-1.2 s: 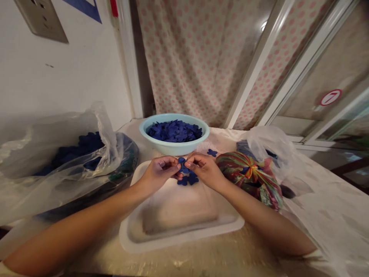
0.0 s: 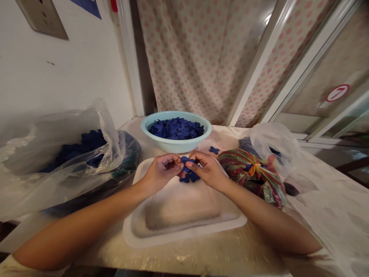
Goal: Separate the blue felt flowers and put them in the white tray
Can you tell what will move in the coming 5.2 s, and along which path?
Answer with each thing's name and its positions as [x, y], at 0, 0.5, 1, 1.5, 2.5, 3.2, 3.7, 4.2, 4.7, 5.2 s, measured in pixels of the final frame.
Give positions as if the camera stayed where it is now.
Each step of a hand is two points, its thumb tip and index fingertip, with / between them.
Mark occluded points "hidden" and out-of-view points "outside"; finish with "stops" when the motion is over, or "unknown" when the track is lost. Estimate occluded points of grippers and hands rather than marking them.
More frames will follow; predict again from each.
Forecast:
right hand: [185, 162]/[189, 168] [184, 164]/[190, 169] [191, 160]/[192, 170] [187, 162]/[193, 172] [185, 165]/[188, 171] [189, 158]/[192, 169] [186, 162]/[190, 170] [184, 164]/[190, 170] [187, 162]/[191, 171] [189, 163]/[191, 153]

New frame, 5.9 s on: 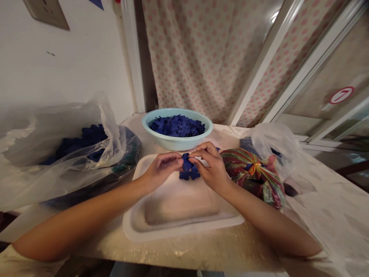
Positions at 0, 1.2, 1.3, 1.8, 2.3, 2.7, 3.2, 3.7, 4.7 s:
blue felt flower: hidden hidden hidden hidden hidden [194, 167] [196, 163] [205, 185] [205, 185]
left hand: [186, 161]/[185, 164] [184, 162]/[180, 171] [183, 162]/[179, 171] [184, 163]/[181, 171] [187, 164]/[181, 174] [183, 158]/[181, 168] [185, 160]/[179, 172] [185, 162]/[182, 173] [182, 158]/[180, 171]
right hand: [193, 158]/[188, 158] [189, 161]/[184, 154] [189, 161]/[184, 155] [189, 162]/[186, 158] [189, 162]/[189, 164] [187, 167]/[188, 167] [196, 161]/[188, 157] [190, 163]/[187, 162] [187, 167]/[187, 167]

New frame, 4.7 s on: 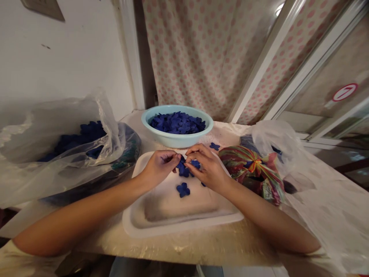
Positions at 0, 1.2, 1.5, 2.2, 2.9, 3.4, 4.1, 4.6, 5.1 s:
stack of blue felt flowers: [181, 162] [174, 150] [184, 160] [187, 159] [184, 159] [187, 154] [187, 157] [184, 152] [184, 155]
blue felt flower: [195, 165] [197, 164] [195, 187] stops
blue felt flower: hidden hidden hidden hidden hidden hidden hidden [198, 145] [205, 177]
left hand: [182, 155]/[180, 168] [171, 142]/[172, 154] [183, 156]/[179, 167] [188, 160]/[181, 167] [187, 162]/[184, 165] [183, 153]/[183, 165] [190, 163]/[184, 170] [186, 157]/[179, 165] [187, 158]/[180, 166]
right hand: [187, 164]/[187, 164] [188, 160]/[196, 170] [188, 160]/[186, 154] [190, 154]/[193, 162] [187, 157]/[187, 159] [188, 161]/[191, 161] [186, 166]/[192, 165] [203, 142]/[206, 149] [188, 159]/[186, 157]

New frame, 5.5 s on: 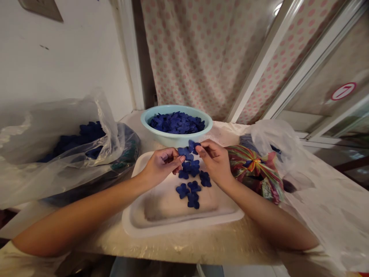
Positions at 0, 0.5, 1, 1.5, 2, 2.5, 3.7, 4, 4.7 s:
blue felt flower: [194, 146] [196, 164] hidden hidden hidden hidden hidden hidden hidden
left hand: [186, 158]/[176, 166] [185, 157]/[181, 165] [186, 160]/[187, 166] [185, 158]/[184, 167] [184, 156]/[182, 165] [185, 163]/[187, 168] [183, 158]/[182, 166] [186, 160]/[182, 166] [183, 156]/[176, 166]
right hand: [198, 146]/[199, 151] [187, 162]/[185, 152] [191, 159]/[183, 157] [192, 155]/[194, 156] [196, 154]/[193, 147] [190, 158]/[184, 157] [187, 158]/[188, 159] [185, 161]/[194, 171] [189, 153]/[192, 158]

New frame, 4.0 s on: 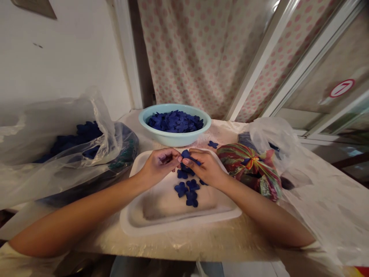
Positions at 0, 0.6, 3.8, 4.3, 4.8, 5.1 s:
right hand: [183, 160]/[191, 170] [187, 152]/[190, 156] [254, 131]/[255, 130] unknown

